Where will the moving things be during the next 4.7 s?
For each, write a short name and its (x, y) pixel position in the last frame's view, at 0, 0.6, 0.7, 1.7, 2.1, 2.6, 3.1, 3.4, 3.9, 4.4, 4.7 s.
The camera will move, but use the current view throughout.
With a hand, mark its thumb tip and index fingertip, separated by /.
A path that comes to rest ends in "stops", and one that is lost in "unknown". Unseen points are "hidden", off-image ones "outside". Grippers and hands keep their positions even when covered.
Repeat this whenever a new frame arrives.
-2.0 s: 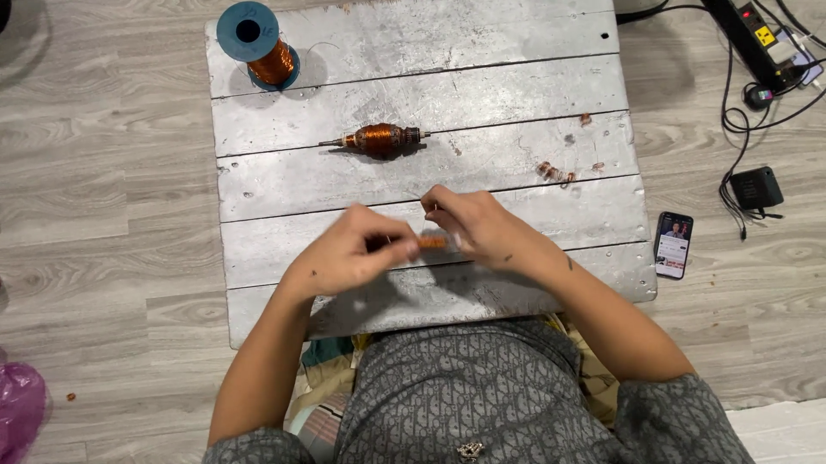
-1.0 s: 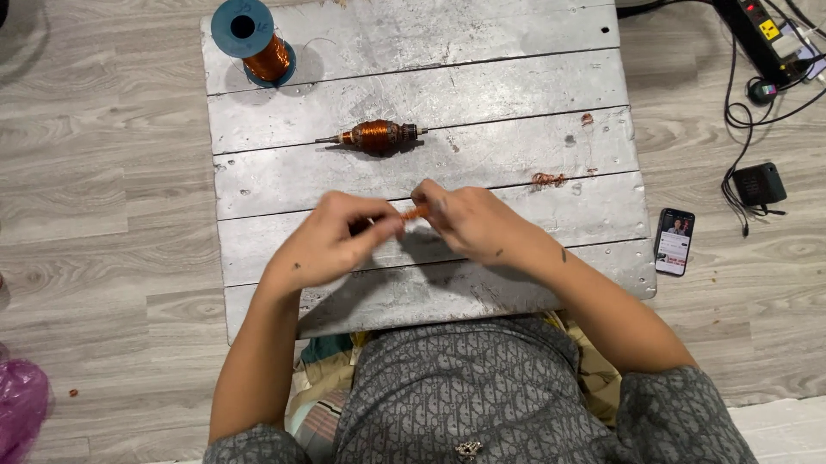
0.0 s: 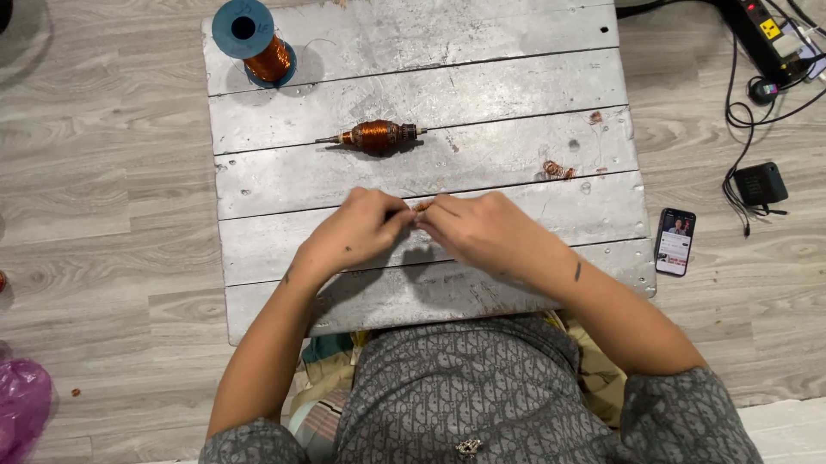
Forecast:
metal rod wound with copper wire: (413, 215) (425, 232) (419, 218) (429, 223) (402, 181) (438, 225) (400, 178) (430, 223) (411, 193) (431, 235) (403, 191)
loose tangled copper wire: (558, 169) (562, 162) (562, 162) (560, 163) (558, 166) (579, 170) (570, 168) (578, 172) (548, 169) (576, 134) (547, 185)
left hand: (407, 220)/(411, 231) (414, 230)/(412, 255) (408, 216)/(405, 243) (419, 221)/(416, 250) (398, 183)/(406, 210) (434, 226)/(435, 255) (395, 182)/(406, 203) (425, 223)/(424, 252) (406, 195)/(414, 219) (422, 231)/(430, 260) (396, 191)/(410, 212)
right hand: (427, 225)/(431, 229) (430, 184)/(432, 186) (429, 199)/(432, 203) (422, 191)/(430, 191) (432, 204)/(427, 202) (431, 180)/(434, 181) (434, 210)/(431, 205) (433, 186)/(432, 184) (430, 214)/(432, 212) (429, 184)/(431, 182) (427, 219)/(423, 216)

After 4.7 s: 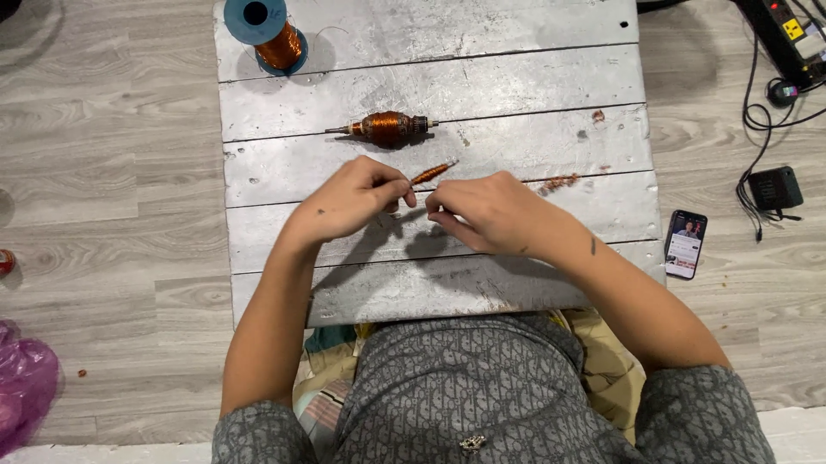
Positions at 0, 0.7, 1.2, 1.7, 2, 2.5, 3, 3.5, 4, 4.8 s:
metal rod wound with copper wire: (412, 183) (419, 188) (431, 212) (418, 187) (419, 188) (428, 200) (419, 182) (426, 188) (420, 173) (429, 192)
loose tangled copper wire: (559, 182) (555, 181) (561, 181) (550, 176) (549, 188) (554, 152) (532, 180) (545, 143) (536, 190) (572, 168)
left hand: (404, 183)/(418, 205) (410, 188)/(406, 220) (421, 209)/(424, 239) (408, 184)/(412, 216) (408, 188)/(415, 221) (419, 200)/(427, 225) (408, 183)/(424, 207) (418, 189)/(429, 208) (410, 175)/(427, 193) (422, 192)/(428, 218)
right hand: (435, 213)/(431, 209) (433, 200)/(429, 200) (436, 176)/(432, 177) (435, 215)/(429, 213) (441, 213)/(444, 219) (443, 176)/(436, 175) (444, 205)/(438, 207) (444, 182)/(441, 180) (439, 202)/(440, 205) (435, 175)/(438, 173)

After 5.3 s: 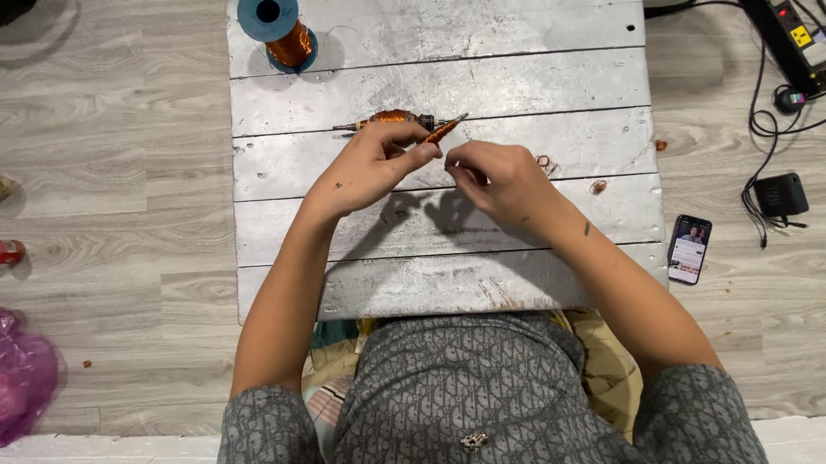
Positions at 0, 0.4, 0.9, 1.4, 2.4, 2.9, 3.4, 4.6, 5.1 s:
metal rod wound with copper wire: (427, 142) (397, 103) (355, 94) (328, 84) (261, 78) (220, 149) (243, 203) (257, 201) (254, 202)
loose tangled copper wire: (547, 165) (497, 134) (492, 142) (489, 139) (490, 135) (466, 158) (457, 170) (445, 173) (446, 172)
left hand: (432, 144)/(443, 154) (404, 109)/(419, 119) (360, 95)/(377, 113) (331, 85)/(348, 99) (255, 62)/(280, 71) (224, 152)/(247, 152) (248, 194)/(264, 203) (263, 195)/(273, 188) (260, 195)/(272, 188)
right hand: (450, 171)/(442, 163) (460, 147)/(452, 104) (463, 150)/(458, 129) (468, 150)/(467, 131) (521, 112)/(511, 84) (650, 202)/(634, 182) (645, 222)/(633, 214) (652, 223)/(633, 216) (652, 224)/(633, 215)

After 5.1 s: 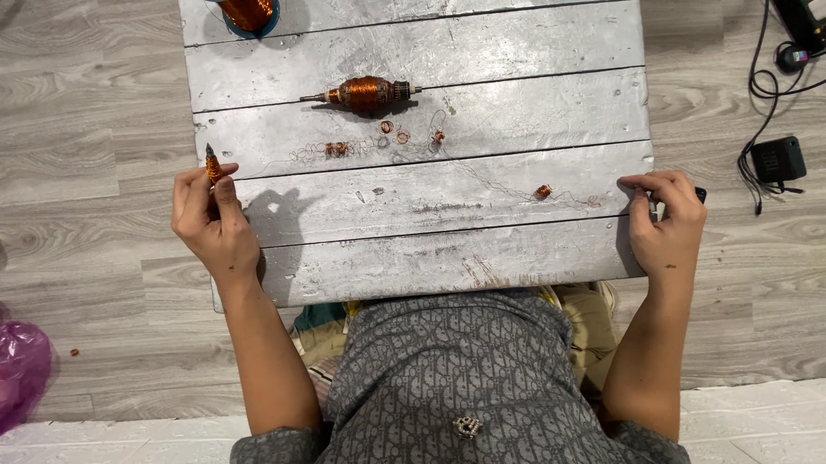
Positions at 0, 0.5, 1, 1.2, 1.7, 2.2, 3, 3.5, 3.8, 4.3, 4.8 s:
metal rod wound with copper wire: (214, 180) (204, 175) (207, 88) (208, 56) (216, 32) (235, 68) (306, 119) (307, 140) (367, 171) (402, 202) (398, 205)
loose tangled copper wire: (423, 142) (425, 142) (420, 128) (417, 121) (409, 99) (413, 120) (471, 135) (450, 121) (487, 116) (465, 120) (451, 109)
left hand: (220, 173)/(235, 164) (206, 169)/(225, 164) (208, 89)/(254, 86) (204, 52)/(262, 56) (215, 25)/(271, 31) (233, 57)/(278, 65) (300, 116)/(331, 149) (309, 138)/(316, 145) (385, 186)/(388, 161) (413, 213)/(419, 207) (408, 218)/(416, 208)
right hand: (643, 193)/(623, 183) (644, 175)/(631, 165) (353, 168)/(342, 81) (358, 121)/(354, 63) (373, 109)/(369, 78) (410, 114)/(399, 84) (442, 87)/(414, 86) (444, 111)/(426, 109) (466, 85)/(442, 85) (452, 124)/(442, 117) (433, 116)/(419, 107)

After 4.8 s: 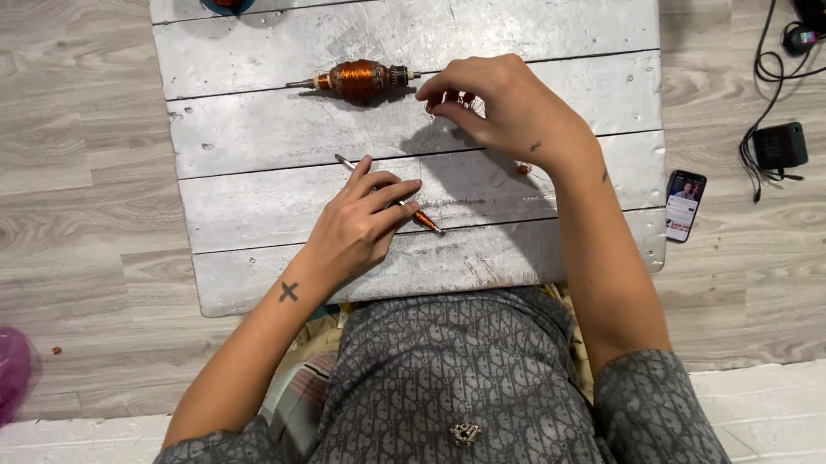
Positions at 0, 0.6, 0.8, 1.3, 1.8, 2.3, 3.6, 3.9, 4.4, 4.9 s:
loose tangled copper wire: (454, 101) (461, 119) (464, 121) (470, 125) (472, 131) (474, 132) (465, 140) (464, 145) (459, 148) (454, 148)
left hand: (407, 216)/(416, 206) (415, 181)/(413, 157) (436, 150)/(432, 123) (442, 145)/(438, 131) (435, 142)/(431, 142) (431, 145)/(438, 144) (438, 158)/(431, 146) (435, 158)/(431, 154) (437, 166)/(432, 160) (436, 162)/(438, 156)
right hand: (436, 109)/(421, 99) (439, 127)/(425, 117) (440, 130)/(431, 121) (443, 130)/(437, 126) (458, 130)/(448, 131) (463, 138)/(453, 143) (441, 149)/(441, 144) (454, 146)/(449, 145) (455, 147)/(452, 148) (449, 144)/(451, 144)

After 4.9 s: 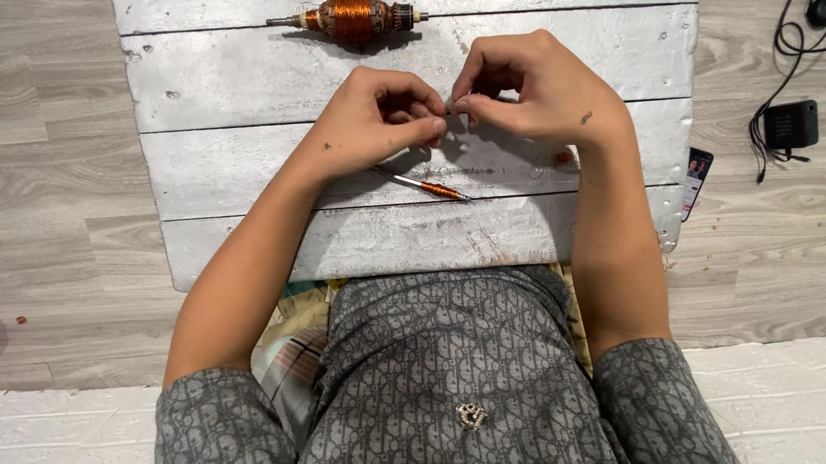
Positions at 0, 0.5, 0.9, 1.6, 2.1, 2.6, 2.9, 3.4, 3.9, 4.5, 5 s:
loose tangled copper wire: (465, 108) (462, 106) (490, 97) (496, 85) (501, 92) stops
left hand: (443, 125)/(445, 118) (444, 115)/(435, 113) (442, 113)/(435, 107) (437, 118)/(456, 102) (452, 117)/(454, 117) (445, 114)/(446, 117) (447, 114)/(440, 110) (451, 119)/(446, 113) (446, 113)/(449, 110) (446, 127)/(439, 103) (457, 112)/(448, 102)
right hand: (458, 104)/(461, 104) (466, 107)/(461, 103) (490, 94)/(465, 85) (490, 88)/(460, 81) (471, 105)/(467, 95) (482, 101)/(467, 91) (479, 102)/(472, 92) (467, 106)/(464, 97) stops

